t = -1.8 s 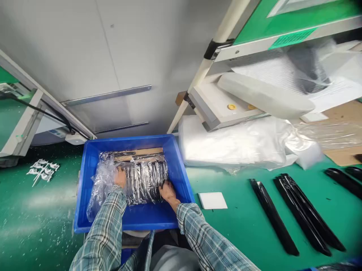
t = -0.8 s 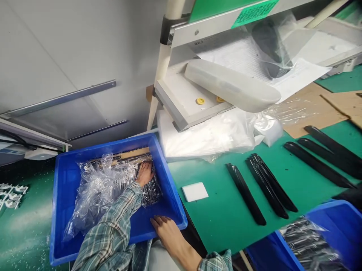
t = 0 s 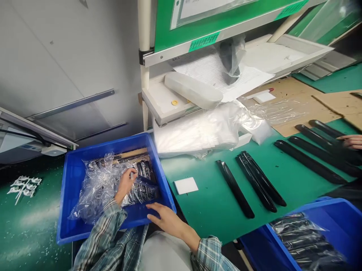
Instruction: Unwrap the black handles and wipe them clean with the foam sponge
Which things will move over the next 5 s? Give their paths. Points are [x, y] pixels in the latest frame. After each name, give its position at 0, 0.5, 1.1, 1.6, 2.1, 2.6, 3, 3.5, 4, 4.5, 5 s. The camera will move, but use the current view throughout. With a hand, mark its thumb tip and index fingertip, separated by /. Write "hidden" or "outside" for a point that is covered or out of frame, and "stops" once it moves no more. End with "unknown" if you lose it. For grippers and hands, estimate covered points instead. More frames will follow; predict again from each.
glossy black handle: [145, 181] [170, 206] [239, 224] [290, 241] [279, 227] [311, 236] [305, 223] [296, 222] [296, 219] [304, 218] [315, 221]
clear plastic sleeve: [144, 181] [168, 212] [227, 241] [116, 183] hidden hidden hidden hidden hidden hidden hidden
white foam sponge: [186, 185] [186, 185] [186, 185] [186, 185] [193, 181] [222, 218] [244, 248] outside outside outside outside
left hand: [138, 172]/[136, 173] [156, 232]/[153, 219] [203, 242]/[197, 232] [131, 181]/[126, 177] [189, 187]/[189, 175] [210, 203]/[220, 204] [241, 241]/[223, 205] outside outside outside outside
right hand: [147, 217]/[144, 207] [169, 192]/[160, 203] [256, 205]/[235, 203] [311, 218]/[294, 215] [286, 201]/[257, 198] [331, 222]/[287, 219] [324, 211]/[295, 194] [317, 208]/[285, 188] [316, 207]/[281, 190] [327, 207]/[293, 189] [344, 208]/[316, 189]

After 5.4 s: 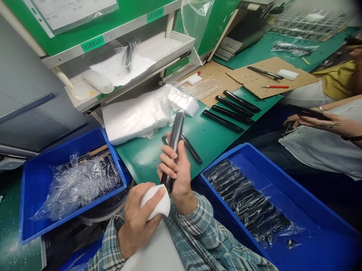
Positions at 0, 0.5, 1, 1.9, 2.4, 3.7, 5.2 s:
glossy black handle: [173, 151] [171, 152] [170, 152] [171, 152] [169, 155] [167, 154] [161, 162]
white foam sponge: [156, 202] [154, 202] [151, 200] [154, 199] [151, 202] [167, 212] [135, 189]
left hand: [152, 204]/[164, 193] [153, 205]/[164, 192] [153, 203]/[162, 188] [159, 203]/[164, 186] [151, 209]/[156, 191] [163, 214]/[175, 202] [137, 203]/[136, 180]
right hand: [178, 139]/[169, 134] [181, 138]/[171, 134] [179, 136]/[172, 132] [177, 142]/[169, 135] [171, 144]/[165, 136] [172, 145]/[166, 139] [165, 149]/[153, 153]

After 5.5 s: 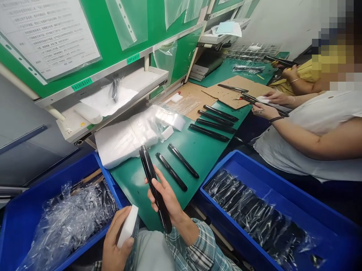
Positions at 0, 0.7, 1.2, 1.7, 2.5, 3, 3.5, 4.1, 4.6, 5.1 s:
glossy black handle: [156, 189] [154, 197] [152, 208] [151, 217] [151, 222] [150, 216] [152, 219] [148, 217] [158, 199] [160, 184]
white foam sponge: [128, 227] [130, 212] [137, 196] [145, 223] [132, 211] [120, 195] [144, 221] [124, 189] [134, 233] [148, 237]
left hand: [128, 235]/[128, 211] [123, 218]/[123, 198] [142, 209]/[147, 194] [142, 222]/[148, 206] [135, 214]/[137, 198] [126, 202]/[127, 189] [144, 224]/[148, 208] [136, 208]/[138, 196] [133, 252]/[134, 223] [155, 260]/[150, 220]
right hand: [152, 178]/[150, 164] [153, 179]/[146, 185] [149, 188]/[143, 191] [148, 192]/[139, 194] [144, 197]/[137, 199] [143, 194]/[138, 199] [147, 195]/[141, 199] [143, 198]/[140, 203] [153, 181]/[149, 187] [158, 168]/[158, 180]

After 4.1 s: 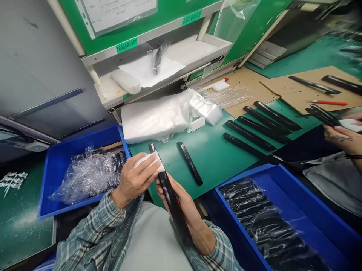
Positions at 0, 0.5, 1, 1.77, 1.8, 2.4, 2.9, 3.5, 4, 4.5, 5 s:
glossy black handle: [169, 194] [184, 182] [186, 170] [191, 165] [189, 165] [185, 166] [185, 163] [191, 161] [182, 161] [187, 165] [190, 164]
white foam sponge: [150, 163] [156, 202] [167, 209] [167, 207] [169, 208] [171, 208] [172, 203] [171, 209] [168, 205] [175, 221] [170, 227]
left hand: [159, 182]/[163, 173] [154, 215]/[159, 194] [171, 229]/[171, 197] [171, 223]/[172, 197] [172, 223]/[173, 197] [172, 210]/[183, 201] [171, 211]/[182, 200] [171, 214]/[183, 202] [170, 215]/[179, 199] [177, 222]/[181, 203] [171, 224]/[178, 208]
right hand: [168, 176]/[162, 180] [183, 165]/[176, 169] [188, 154]/[185, 165] [191, 155]/[193, 158] [190, 156]/[191, 157] [189, 154]/[186, 166] [192, 153]/[185, 164] [192, 151]/[188, 164] [186, 152]/[183, 166] [192, 154]/[193, 166] [194, 151]/[197, 163]

